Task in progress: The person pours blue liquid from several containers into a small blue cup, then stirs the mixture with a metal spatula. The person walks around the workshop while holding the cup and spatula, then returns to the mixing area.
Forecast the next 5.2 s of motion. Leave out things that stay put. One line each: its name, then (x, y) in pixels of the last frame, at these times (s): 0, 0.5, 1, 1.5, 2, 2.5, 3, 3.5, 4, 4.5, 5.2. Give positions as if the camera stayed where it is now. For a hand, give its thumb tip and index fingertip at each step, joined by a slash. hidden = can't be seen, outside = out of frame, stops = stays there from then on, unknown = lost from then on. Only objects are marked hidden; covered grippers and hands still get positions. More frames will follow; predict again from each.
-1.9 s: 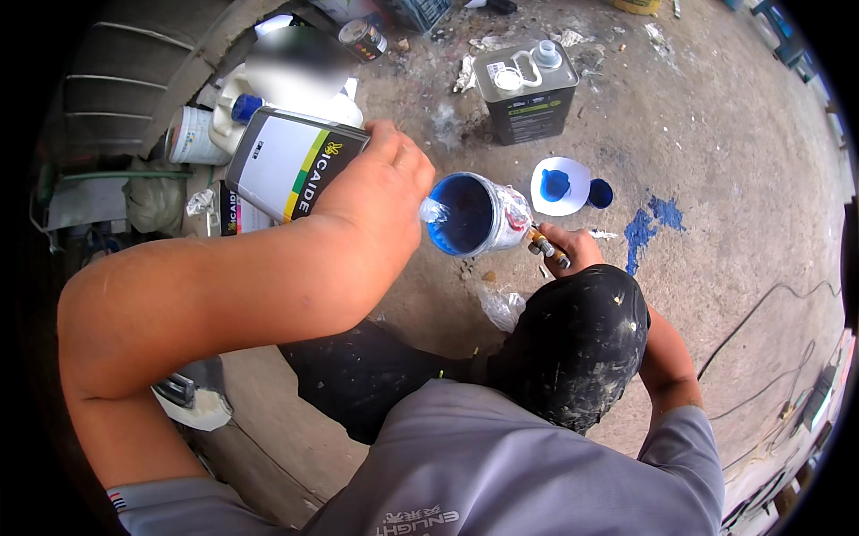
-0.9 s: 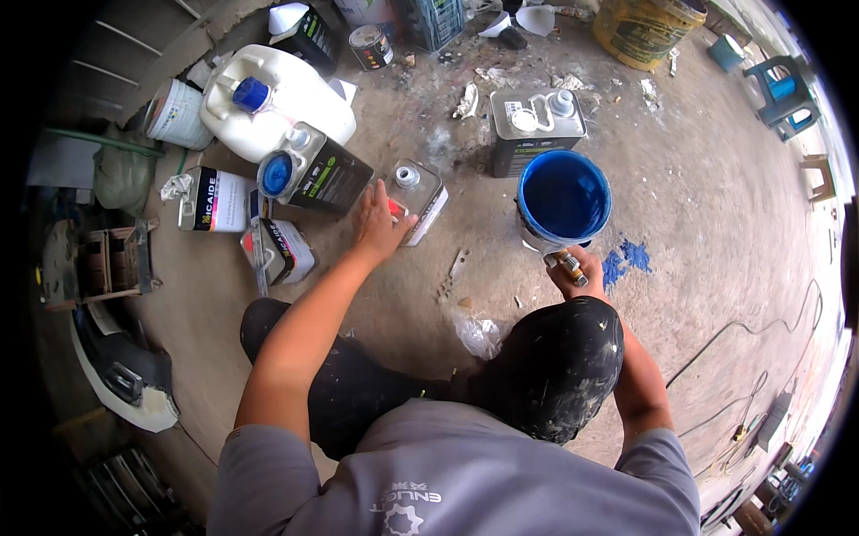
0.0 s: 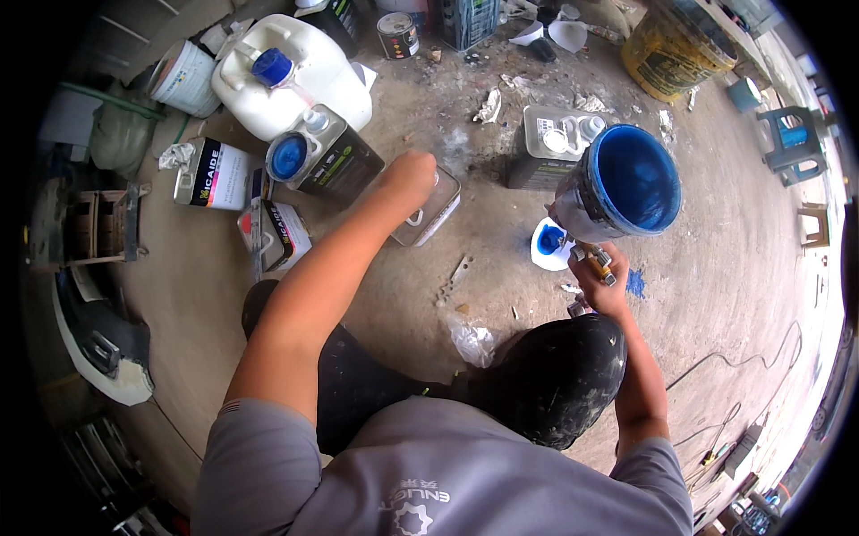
spray gun with blue paint cup: (621, 188) (483, 151) (229, 308) (177, 350) (193, 339) (296, 261) (468, 223) (524, 220) (537, 249) (486, 246) (486, 232)
flat metal stirring spatula: (256, 226) (256, 226) (256, 226) (257, 234) (223, 161) outside (579, 117) (683, 146) (765, 277) (735, 205) (720, 164)
left hand: (431, 180)/(421, 179) (400, 302)/(362, 130) (235, 336)/(182, 301) (199, 356)/(165, 340) (226, 355)/(177, 323) (343, 301)/(273, 232) (496, 283)/(450, 184) (525, 275)/(525, 175) (539, 295)/(528, 205) (528, 293)/(517, 197) (518, 281)/(533, 205)
right hand: (573, 264)/(575, 249) (497, 255)/(486, 247) (319, 309)/(286, 295) (278, 274)/(263, 269) (221, 179)/(219, 176) unknown

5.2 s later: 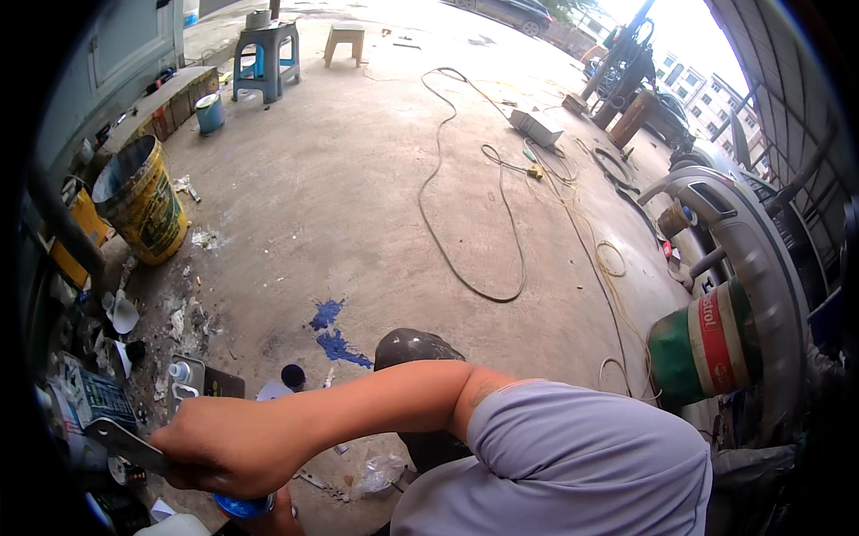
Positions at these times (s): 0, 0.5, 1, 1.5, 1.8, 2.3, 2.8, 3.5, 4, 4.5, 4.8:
spray gun with blue paint cup: (244, 505) (252, 509) (262, 471) (261, 465) (260, 466) (259, 467) (262, 468) (200, 515) hidden outside outside
flat metal stirring spatula: (132, 446) (137, 462) (200, 443) (213, 414) (211, 433) (222, 421) (214, 456) hidden hidden hidden hidden
left hand: (281, 484)/(224, 464) (288, 493)/(226, 481) (299, 474)/(231, 470) (299, 471)/(229, 466) (298, 472)/(227, 467) (295, 473)/(228, 468) (296, 473)/(227, 469) (275, 526)/(115, 457) unknown
right hand: (187, 487)/(189, 472) (185, 483)/(183, 469) (217, 471)/(199, 463) (218, 420)/(194, 387) (215, 432)/(187, 396) (229, 437)/(205, 400) (214, 461)/(191, 417) unknown

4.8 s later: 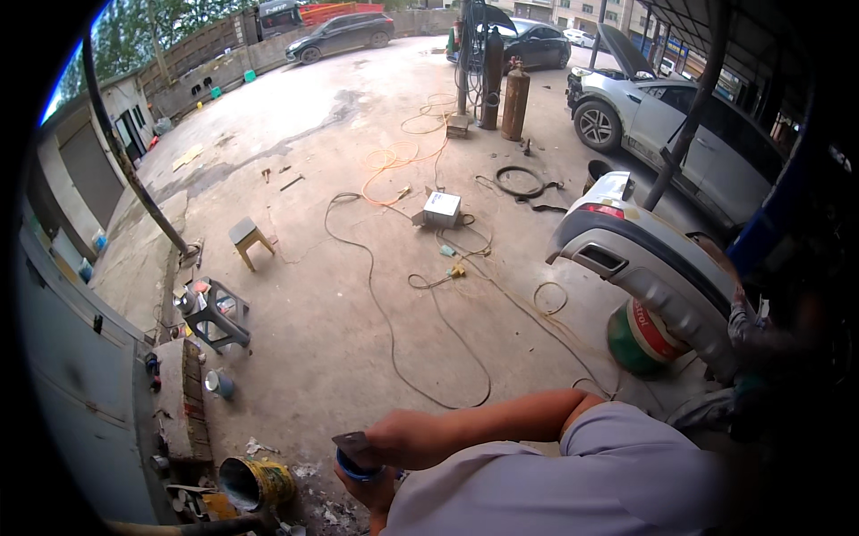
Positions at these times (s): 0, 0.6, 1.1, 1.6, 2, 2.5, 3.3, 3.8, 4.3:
spray gun with blue paint cup: (357, 464) (284, 363) (269, 279) (256, 217) (241, 189) (240, 165) (234, 141) (229, 131) (222, 128)
flat metal stirring spatula: (353, 446) (259, 315) (255, 202) (251, 169) (240, 149) (241, 127) (231, 110) (228, 104) (223, 102)
left hand: (396, 463)/(340, 453) (312, 366)/(271, 361) (288, 281)/(257, 274) (270, 218)/(245, 212) (254, 190)/(233, 186) (250, 167)/(233, 161) (240, 142)/(230, 139) (235, 132)/(225, 129) (227, 127)/(218, 127)
right hand: (361, 460)/(361, 457) (265, 322)/(263, 319) (252, 208)/(252, 208) (247, 175)/(248, 173) (236, 155)/(235, 154) (238, 132)/(237, 131) (228, 112)/(229, 113) (225, 106)/(226, 107) (220, 104)/(221, 105)

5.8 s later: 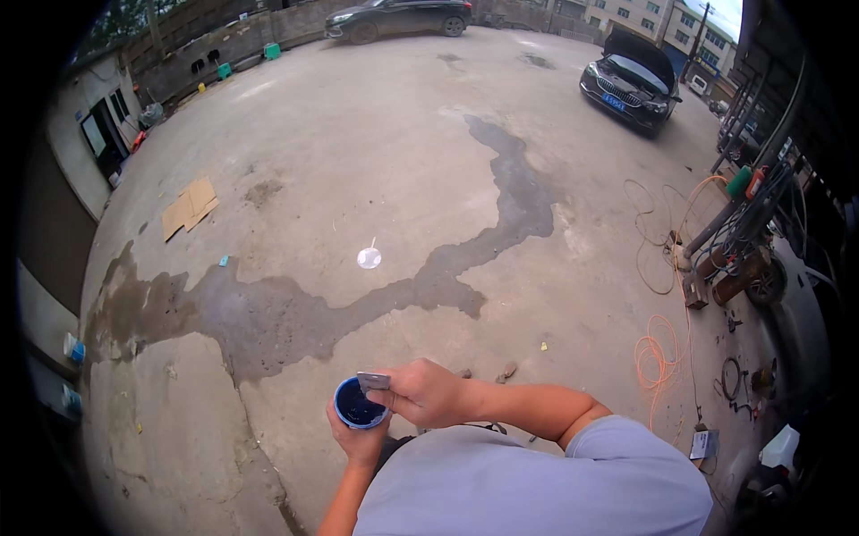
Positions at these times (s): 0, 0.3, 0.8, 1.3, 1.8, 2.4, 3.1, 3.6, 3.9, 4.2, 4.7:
spray gun with blue paint cup: (361, 403) (363, 361) (383, 352) (399, 364) (388, 345) (367, 333) (339, 313) (318, 257) (307, 219) (291, 171) (282, 129)
flat metal stirring spatula: (373, 383) (386, 321) (395, 344) (421, 361) (402, 330) (367, 312) (330, 284) (312, 205) (302, 163) (290, 124) (278, 92)
left hand: (389, 411)/(345, 392) (385, 382)/(352, 347) (389, 381)/(378, 335) (398, 392)/(395, 346) (386, 371)/(385, 334) (366, 362)/(360, 319) (345, 339)/(333, 300) (327, 272)/(306, 249) (316, 231)/(293, 213) (300, 175)/(283, 166) (289, 134)/(272, 129)
right hand: (372, 399)/(369, 394) (376, 336)/(390, 345) (379, 348)/(387, 362) (407, 360)/(412, 369) (395, 329)/(399, 342) (358, 315)/(366, 317) (326, 281)/(336, 298) (308, 205)/(313, 213) (298, 166)/(302, 169) (288, 124)/(291, 127) (275, 91)/(280, 93)

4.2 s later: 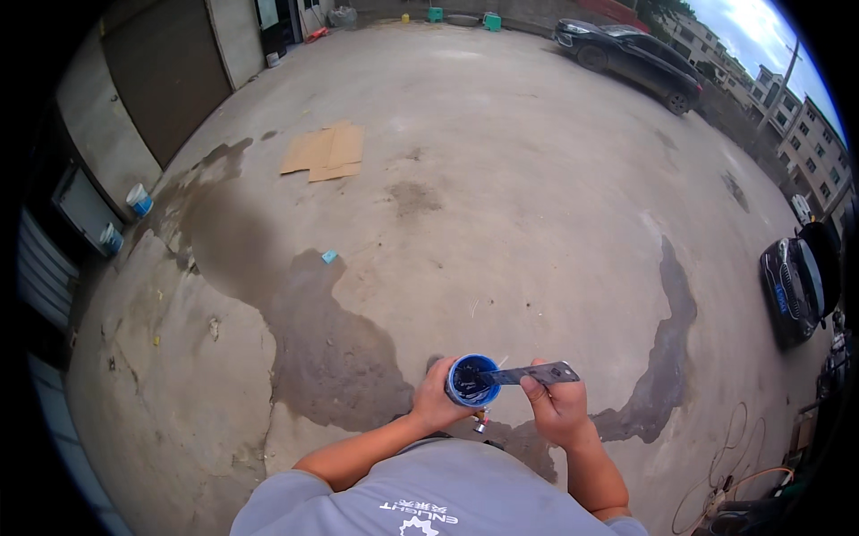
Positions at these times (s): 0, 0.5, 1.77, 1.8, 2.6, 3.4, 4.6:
spray gun with blue paint cup: (472, 381) (491, 233) (480, 95) (479, 92) (474, 64) (507, 55) (512, 59)
flat metal stirring spatula: (528, 375) (526, 189) (496, 59) (497, 56) (491, 38) (516, 34) (516, 29)
left hand: (482, 401)/(465, 359) (499, 255)/(474, 215) (486, 101)/(472, 88) (486, 99)/(472, 86) (481, 70)/(473, 61) (507, 59)/(509, 54) (506, 61)/(519, 59)
right hand: (523, 380)/(525, 381) (522, 186)/(529, 196) (493, 59)/(494, 61) (493, 56)/(494, 58) (489, 38)/(488, 38) (512, 32)/(513, 35) (515, 27)/(512, 31)

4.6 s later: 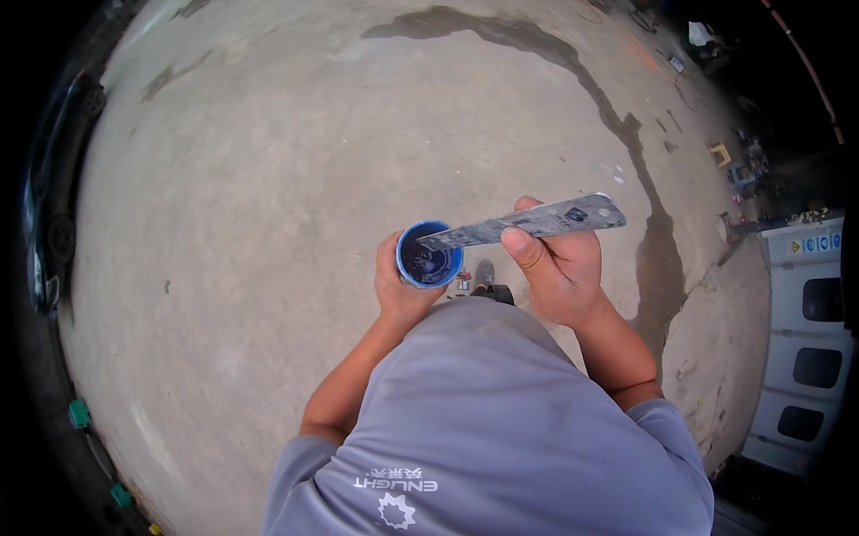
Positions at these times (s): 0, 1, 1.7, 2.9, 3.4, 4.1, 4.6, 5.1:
flat metal stirring spatula: (523, 224) (482, 214) (477, 212) (488, 219) (520, 222) (504, 234) (527, 220) (525, 199)
right hand: (499, 238)/(498, 252) (478, 221)/(483, 242) (471, 214)/(486, 241) (483, 234)/(490, 245) (506, 229)/(511, 244) (494, 236)/(497, 247) (507, 225)/(506, 238) (510, 214)/(505, 227)

